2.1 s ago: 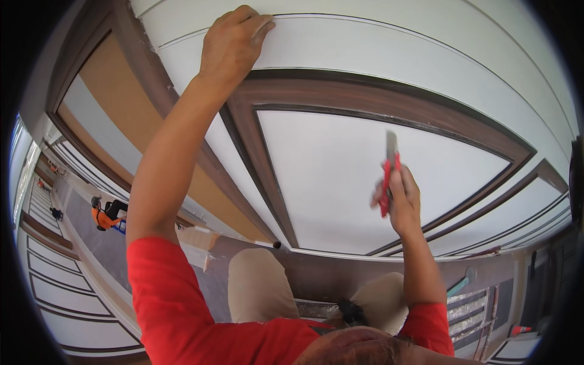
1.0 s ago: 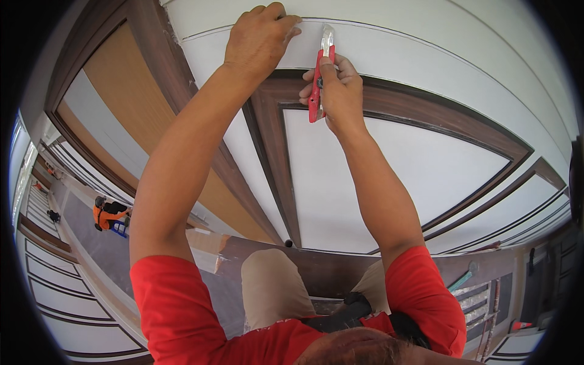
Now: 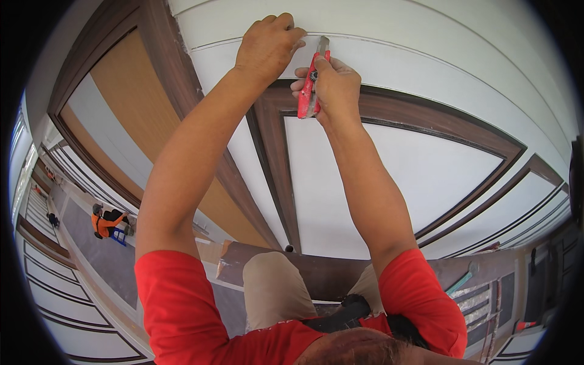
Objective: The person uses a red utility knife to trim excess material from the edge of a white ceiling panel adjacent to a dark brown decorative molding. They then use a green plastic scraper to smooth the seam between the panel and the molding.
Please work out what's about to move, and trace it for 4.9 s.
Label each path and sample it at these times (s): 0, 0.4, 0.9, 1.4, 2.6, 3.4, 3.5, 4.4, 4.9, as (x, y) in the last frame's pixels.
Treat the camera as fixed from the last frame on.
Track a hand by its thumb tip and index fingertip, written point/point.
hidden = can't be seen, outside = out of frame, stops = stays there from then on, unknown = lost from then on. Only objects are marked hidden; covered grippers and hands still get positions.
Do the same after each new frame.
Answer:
red utility knife: (312, 78) (309, 79) (318, 78) (337, 98) (372, 189) (397, 187) (394, 188) (258, 93) (256, 80)
long thin white strip: (388, 43) (388, 43) (386, 44) (394, 40) outside (322, 296) (321, 298) hidden hidden
left hand: (300, 42)/(298, 34) (299, 42)/(298, 32) (300, 39)/(299, 32) (305, 24)/(303, 8) (190, 54)/(191, 40) (273, 277)/(273, 276) (273, 279)/(272, 278) (166, 113)/(175, 102) (185, 112)/(176, 113)
right hand: (318, 57)/(310, 60) (314, 61)/(305, 59) (322, 65)/(310, 60) (341, 86)/(330, 80) (376, 193)/(371, 192) (396, 193)/(392, 182) (393, 194)/(390, 182) (253, 86)/(256, 81) (249, 73)/(251, 71)

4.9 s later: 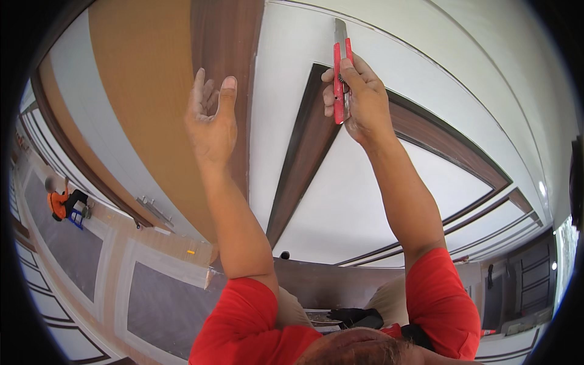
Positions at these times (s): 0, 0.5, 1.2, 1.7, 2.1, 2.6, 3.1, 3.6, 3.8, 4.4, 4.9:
red utility knife: (341, 70) (343, 71) (336, 66) (323, 45) (361, 51) (312, 8) (302, 7) (314, 8) (317, 10) hidden hidden
left hand: (229, 78)/(201, 78) (242, 81)/(210, 77) (245, 93)/(211, 87) (253, 94)/(215, 79) (253, 95)/(221, 83) (251, 89)/(229, 85) (249, 88)/(226, 91) (257, 89)/(229, 88) (258, 89)/(230, 88) (258, 91)/(229, 87) (254, 91)/(230, 86)
right hand: (343, 59)/(331, 56) (350, 58)/(339, 55) (343, 42)/(332, 51) (346, 28)/(331, 27) (361, 68)/(366, 40) (333, 26)/(322, 0) (320, 17)/outside (323, 12)/outside (325, 13)/outside (326, 8)/outside (345, 11)/outside

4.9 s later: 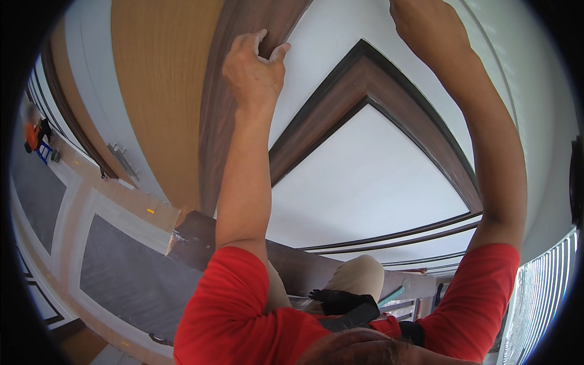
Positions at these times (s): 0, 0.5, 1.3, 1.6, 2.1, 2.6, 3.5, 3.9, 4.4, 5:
red utility knife: hidden (402, 4) (438, 42) (453, 64) outside outside (414, 12) (447, 50) (463, 76) (400, 5)
right hand: (414, 10)/outside (426, 26)/outside (459, 72)/(446, 37) (471, 92)/(462, 59) (412, 15)/outside (402, 0)/outside (437, 32)/(426, 9) (465, 76)/(458, 48) (476, 102)/(472, 74) (415, 30)/(414, 6)

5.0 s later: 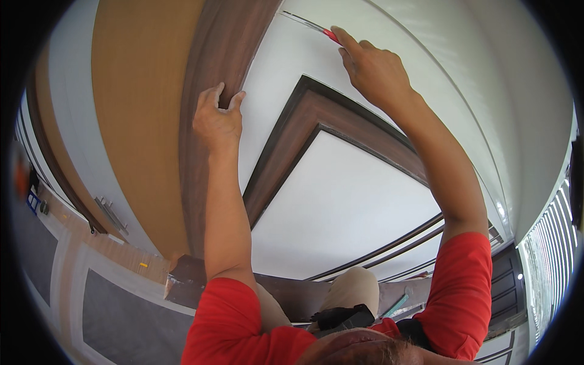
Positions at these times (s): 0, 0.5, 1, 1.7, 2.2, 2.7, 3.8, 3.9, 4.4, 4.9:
red utility knife: (330, 35) (307, 21) (307, 22) (298, 19) (325, 31) (321, 24) (312, 21) (321, 25) (329, 29) (311, 23)
right hand: (346, 53)/(342, 32) (324, 36)/(316, 16) (323, 35)/(316, 15) (328, 34)/(312, 13) (347, 49)/(333, 27) (338, 39)/(326, 17) (333, 31)/(324, 14) (342, 35)/(333, 18) (346, 44)/(336, 23) (331, 34)/(323, 16)

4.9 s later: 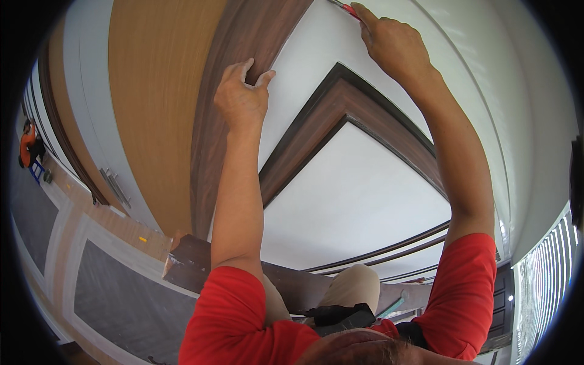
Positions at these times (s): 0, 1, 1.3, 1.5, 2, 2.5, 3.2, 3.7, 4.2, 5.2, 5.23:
red utility knife: (351, 11) (408, 52) (421, 67) (430, 78) (446, 98) (454, 111) (442, 93) (367, 20) (357, 15) hidden hidden
right hand: (371, 25)/(363, 6) (427, 71)/(419, 50) (438, 87)/(430, 62) (445, 97)/(438, 73) (458, 119)/(453, 95) (464, 129)/(460, 107) (449, 110)/(447, 89) (381, 31)/(378, 16) (365, 14)/(365, 5) (375, 18)/(372, 12) (377, 21)/(374, 15)

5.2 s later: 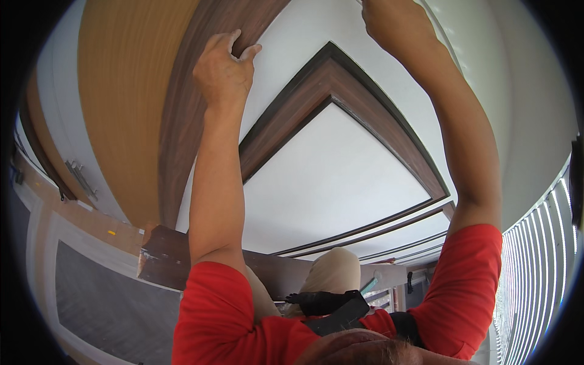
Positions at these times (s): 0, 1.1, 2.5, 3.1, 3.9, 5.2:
red utility knife: hidden (425, 70) (452, 135) (395, 37) hidden (435, 91)
right hand: (380, 6)/outside (431, 85)/(432, 71) (455, 147)/(457, 133) (405, 55)/(405, 39) outside (439, 102)/(440, 87)

